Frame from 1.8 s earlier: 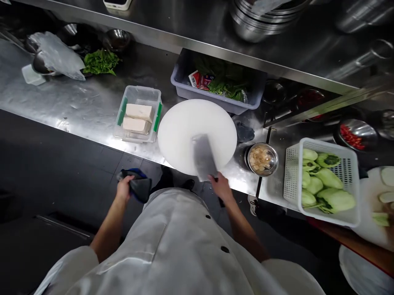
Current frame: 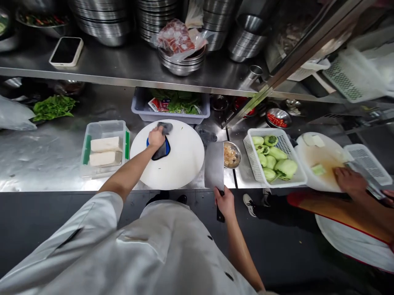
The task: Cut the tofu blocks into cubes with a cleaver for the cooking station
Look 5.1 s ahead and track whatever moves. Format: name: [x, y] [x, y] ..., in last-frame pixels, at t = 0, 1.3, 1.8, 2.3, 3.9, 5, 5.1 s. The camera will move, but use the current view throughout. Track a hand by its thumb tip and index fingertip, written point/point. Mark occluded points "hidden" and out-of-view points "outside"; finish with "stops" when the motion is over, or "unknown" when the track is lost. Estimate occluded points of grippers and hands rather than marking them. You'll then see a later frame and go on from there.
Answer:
steel cleaver with black handle: [215, 169] [178, 160] [179, 157] [180, 155] [177, 157] [172, 156] [172, 156]
blue and grey cloth: [160, 143] [57, 199] [63, 134] stops
white tofu block: [105, 144] [105, 144] [110, 145] [111, 145] hidden [165, 153] [165, 153]
left hand: [164, 136]/[164, 130] [54, 189]/[37, 192] [112, 151]/[114, 138] [111, 153]/[119, 140] unknown
right hand: [214, 187]/[217, 193] [181, 176]/[182, 169] [175, 174]/[183, 169] [174, 172]/[182, 169] [183, 176]/[180, 168] [179, 184]/[178, 173] [179, 183]/[178, 173]

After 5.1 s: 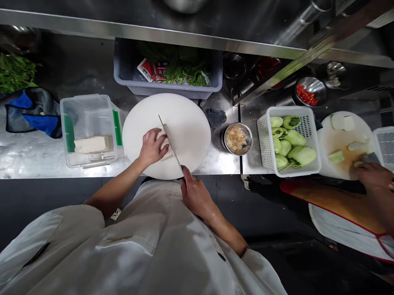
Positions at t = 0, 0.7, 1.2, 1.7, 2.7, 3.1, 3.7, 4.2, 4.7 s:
steel cleaver with black handle: [172, 147] [172, 150] [173, 150] [169, 151] [169, 153] [164, 151] [164, 151] [164, 152] [165, 155]
left hand: [166, 145]/[166, 140] [162, 131]/[163, 120] [163, 134]/[166, 130] [160, 136]/[164, 131] [160, 136]/[162, 132] [155, 138]/[162, 131] stops
right hand: [181, 181]/[180, 167] [180, 173]/[179, 164] [180, 182]/[181, 169] [177, 183]/[176, 170] [175, 179]/[175, 168] [171, 184]/[172, 170] [170, 183]/[170, 170] [170, 181]/[170, 169] [171, 179]/[171, 169]

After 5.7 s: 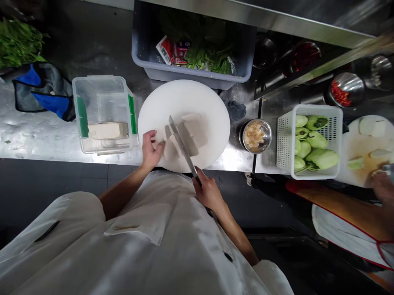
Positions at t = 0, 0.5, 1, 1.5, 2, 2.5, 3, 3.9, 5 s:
steel cleaver with black handle: [183, 147] [227, 144] [222, 170] [200, 180] [193, 178] [193, 181] [191, 179] [187, 153] [189, 148]
stack of white tofu slices: [175, 146] [184, 143] [178, 146] [177, 148] [176, 149] [177, 149] [175, 149] [170, 146] [168, 141]
left hand: [162, 142]/[157, 130] [176, 141]/[176, 129] [180, 145]/[184, 140] unknown
right hand: [194, 179]/[191, 168] [232, 170]/[231, 169] [234, 193]/[232, 193] [205, 207]/[204, 205] [195, 203]/[194, 200] [197, 209]/[196, 207] [192, 208]/[191, 206] [190, 183]/[189, 172] [197, 170]/[197, 168]

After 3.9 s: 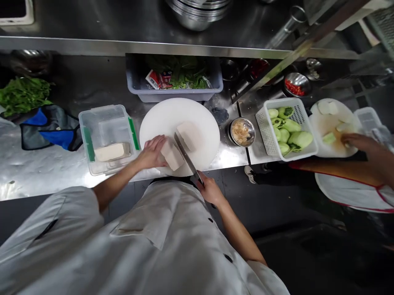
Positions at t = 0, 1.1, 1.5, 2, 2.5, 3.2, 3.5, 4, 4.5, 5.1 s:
steel cleaver with black handle: [187, 156] [188, 151] [185, 150] [169, 126] [217, 138] [206, 140] [206, 142] [199, 143] [196, 144] [195, 145]
stack of white tofu slices: [172, 154] [169, 150] [168, 151] [154, 122] stops
left hand: [169, 166]/[170, 142] [181, 159]/[164, 147] [168, 154]/[156, 147] [157, 124]/[150, 118] [179, 140]/[175, 131] [190, 139]/[175, 129] [193, 144]/[181, 135] [191, 143]/[186, 134] [188, 143]/[186, 135] [187, 144]/[185, 135]
right hand: [196, 181]/[192, 173] [199, 169]/[199, 168] [195, 169]/[197, 168] [174, 145]/[178, 144] [225, 157]/[227, 159] [218, 158]/[213, 152] [217, 161]/[212, 154] [213, 166]/[207, 158] [210, 168]/[205, 159] [208, 169]/[203, 160]

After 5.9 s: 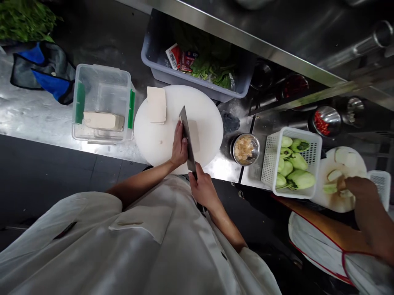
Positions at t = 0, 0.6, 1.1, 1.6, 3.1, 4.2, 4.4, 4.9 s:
steel cleaver with black handle: [188, 143] [201, 147] [194, 147] [192, 146] [195, 143] [201, 142] [201, 142] [210, 133]
left hand: [185, 142]/[183, 124] [187, 100]/[188, 95] [188, 142]/[186, 132] [188, 143]/[187, 133] [192, 146]/[190, 138] [195, 145]/[196, 137] [195, 146]/[196, 137] [188, 102]/[202, 109]
right hand: [190, 172]/[190, 162] [205, 178]/[203, 169] [198, 177]/[197, 167] [196, 174]/[195, 164] [199, 171]/[197, 162] [205, 168]/[203, 160] [205, 168]/[203, 160] [219, 163]/[219, 163]

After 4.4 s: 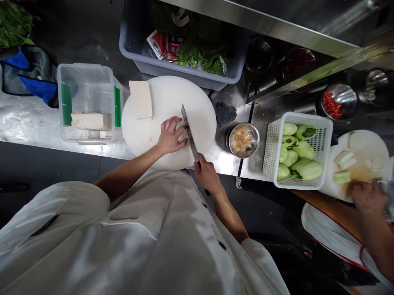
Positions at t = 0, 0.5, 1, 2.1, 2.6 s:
steel cleaver with black handle: [190, 136] [195, 126] [217, 150] [215, 158] [200, 148]
white tofu block: [181, 130] [181, 130] [181, 130] [193, 132] [195, 136]
left hand: [185, 140]/[186, 131] [169, 94]/[186, 100] [178, 7]/[184, 21] [190, 139]/[183, 127] [192, 139]/[192, 126]
right hand: [195, 163]/[194, 156] [205, 158]/[207, 158] [218, 175]/[217, 177] [226, 179]/[228, 180] [202, 175]/[201, 165]

